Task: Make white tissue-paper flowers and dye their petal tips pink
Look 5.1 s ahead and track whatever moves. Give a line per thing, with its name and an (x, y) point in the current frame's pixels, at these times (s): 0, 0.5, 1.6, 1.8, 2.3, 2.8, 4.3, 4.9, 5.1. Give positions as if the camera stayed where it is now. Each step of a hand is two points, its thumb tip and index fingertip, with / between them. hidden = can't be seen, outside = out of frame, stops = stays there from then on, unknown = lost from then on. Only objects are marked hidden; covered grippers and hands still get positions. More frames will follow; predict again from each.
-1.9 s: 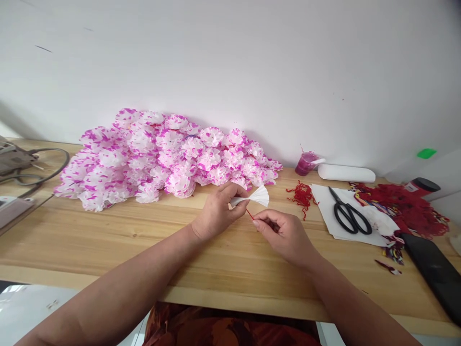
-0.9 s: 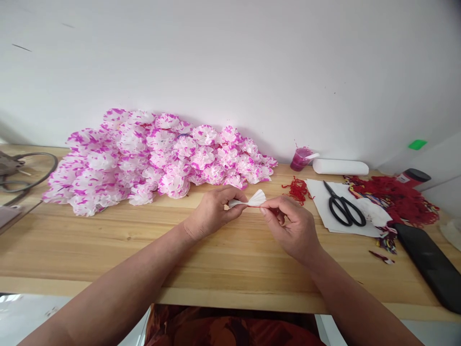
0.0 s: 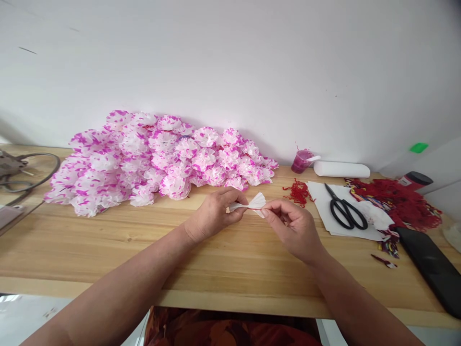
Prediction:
pleated white tissue paper: (249, 205) (256, 226) (249, 206) (254, 223) (257, 210) (250, 202) (252, 203) (251, 201) (253, 206)
short red yarn strand: (254, 209) (258, 219) (249, 212) (253, 218) (253, 212) (247, 208) (250, 207) (247, 209) (252, 208)
left hand: (241, 207)/(245, 206) (249, 224)/(252, 224) (240, 208)/(244, 208) (245, 219)/(251, 220) (256, 211)/(251, 211) (249, 205)/(245, 206) (250, 206)/(247, 207) (251, 205)/(247, 207) (250, 209)/(249, 210)
right hand: (263, 212)/(262, 214) (264, 215)/(266, 219) (261, 223)/(252, 225) (266, 216)/(258, 221) (250, 218)/(250, 218) (258, 209)/(256, 194) (248, 212)/(250, 218) (253, 208)/(254, 199) (254, 209)/(253, 194)

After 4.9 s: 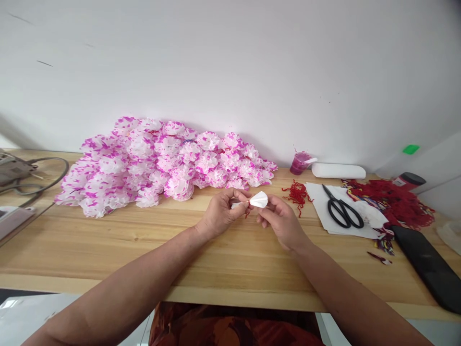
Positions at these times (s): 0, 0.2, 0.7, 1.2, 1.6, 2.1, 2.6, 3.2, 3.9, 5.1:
pleated white tissue paper: (251, 201) (254, 206) (257, 208) (256, 216) (253, 216) (255, 218) (260, 225) (247, 218) (243, 219) (246, 221)
short red yarn strand: (248, 209) (252, 207) (255, 208) (250, 213) (248, 213) (250, 215) (263, 214) (253, 213) (252, 212) (250, 204)
left hand: (251, 204)/(248, 207) (251, 208)/(250, 209) (253, 208)/(252, 208) (254, 214)/(258, 210) (250, 212)/(255, 214) (253, 219)/(255, 217) (258, 221)/(265, 220) (254, 208)/(253, 214) (256, 213)/(251, 212) (253, 208)/(249, 210)
right hand: (254, 207)/(254, 200) (255, 208)/(253, 194) (256, 211)/(260, 214) (254, 221)/(257, 219) (254, 218)/(255, 218) (256, 213)/(260, 215) (261, 208)/(266, 214) (257, 209)/(260, 217) (256, 208)/(258, 216) (252, 224)/(244, 224)

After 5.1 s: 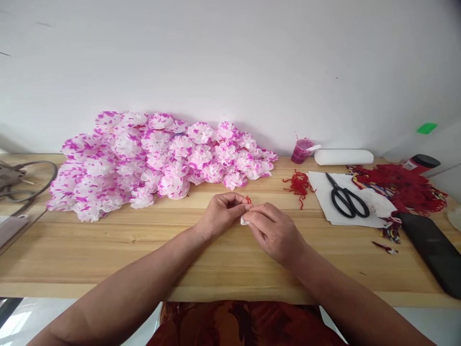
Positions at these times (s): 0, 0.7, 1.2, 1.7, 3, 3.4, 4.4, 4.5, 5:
right hand: (251, 222)/(243, 223) (256, 201)/(259, 207) (258, 198)/(263, 206) (255, 204)/(257, 210) (254, 207)/(252, 208) (251, 212)/(252, 214) (251, 207)/(251, 206) (250, 208)/(251, 208) (253, 205)/(254, 208)

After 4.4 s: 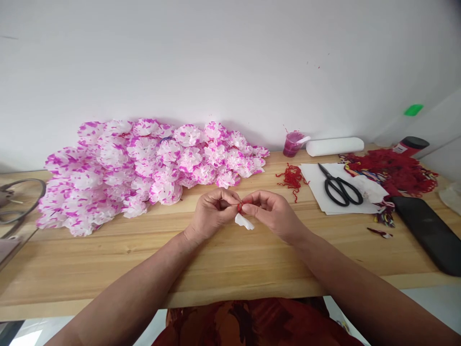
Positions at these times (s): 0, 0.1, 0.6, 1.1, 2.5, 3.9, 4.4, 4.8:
pleated white tissue paper: (243, 220) (242, 219) (241, 216) (238, 209) (241, 211) (246, 214) (239, 220) (241, 219)
left hand: (243, 206)/(236, 208) (244, 207)/(236, 209) (241, 202)/(236, 203) (233, 192)/(227, 193) (238, 197)/(232, 198) (245, 207)/(238, 206) (242, 207)/(231, 207) (243, 206)/(236, 208)
right hand: (243, 206)/(244, 204) (242, 207)/(243, 206) (244, 204)/(247, 206) (245, 214)/(244, 216) (247, 201)/(252, 204) (243, 208)/(246, 211) (246, 206)/(244, 206) (242, 206)/(243, 209)

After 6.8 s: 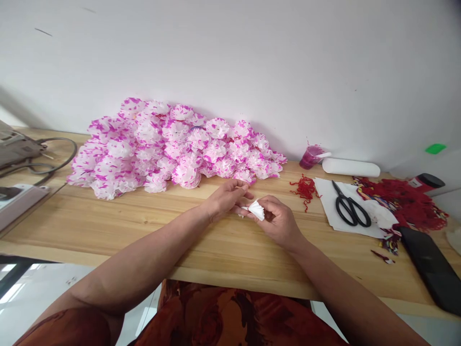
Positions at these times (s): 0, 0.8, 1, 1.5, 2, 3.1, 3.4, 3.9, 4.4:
pleated white tissue paper: (252, 209) (258, 200) (259, 200) (261, 202) (263, 199) (262, 210) (257, 199) (258, 205) (262, 205)
short red yarn strand: (248, 209) (257, 199) (257, 198) (260, 200) (263, 198) (262, 209) (256, 199) (252, 209) (256, 207)
left hand: (255, 184)/(249, 189) (260, 198)/(255, 193) (260, 198)/(253, 191) (259, 196)/(253, 191) (258, 212)/(263, 197) (262, 217)/(260, 211) (260, 205)/(255, 204) (255, 203)/(256, 208) (256, 202)/(258, 198)
right hand: (250, 214)/(249, 208) (258, 203)/(257, 198) (256, 204)/(256, 195) (254, 206)/(259, 206) (258, 205)/(265, 209) (254, 218)/(258, 215) (255, 212)/(259, 202) (257, 206)/(259, 200) (258, 204)/(260, 201)

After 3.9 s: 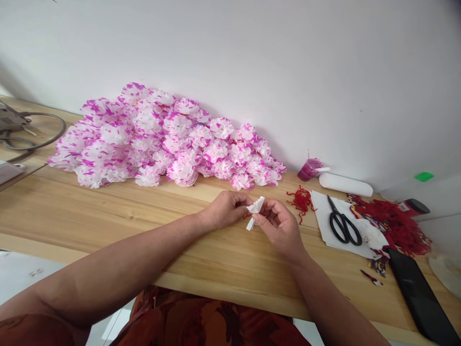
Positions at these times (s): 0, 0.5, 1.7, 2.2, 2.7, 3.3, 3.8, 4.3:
pleated white tissue paper: (254, 212) (259, 213) (255, 204) (256, 204) (257, 204) stops
short red yarn strand: (248, 215) (252, 213) (252, 204) (254, 204) stops
left hand: (252, 210)/(252, 215) (253, 208)/(256, 204) (249, 195)/(247, 195) (252, 192)/(245, 201) (251, 196)/(248, 197) (246, 181)/(244, 193) (248, 182)/(242, 195) (249, 185)/(242, 197)
right hand: (254, 214)/(256, 206) (255, 211)/(257, 208) (254, 197)/(252, 196) (256, 197)/(253, 199) (257, 197)/(254, 196) stops

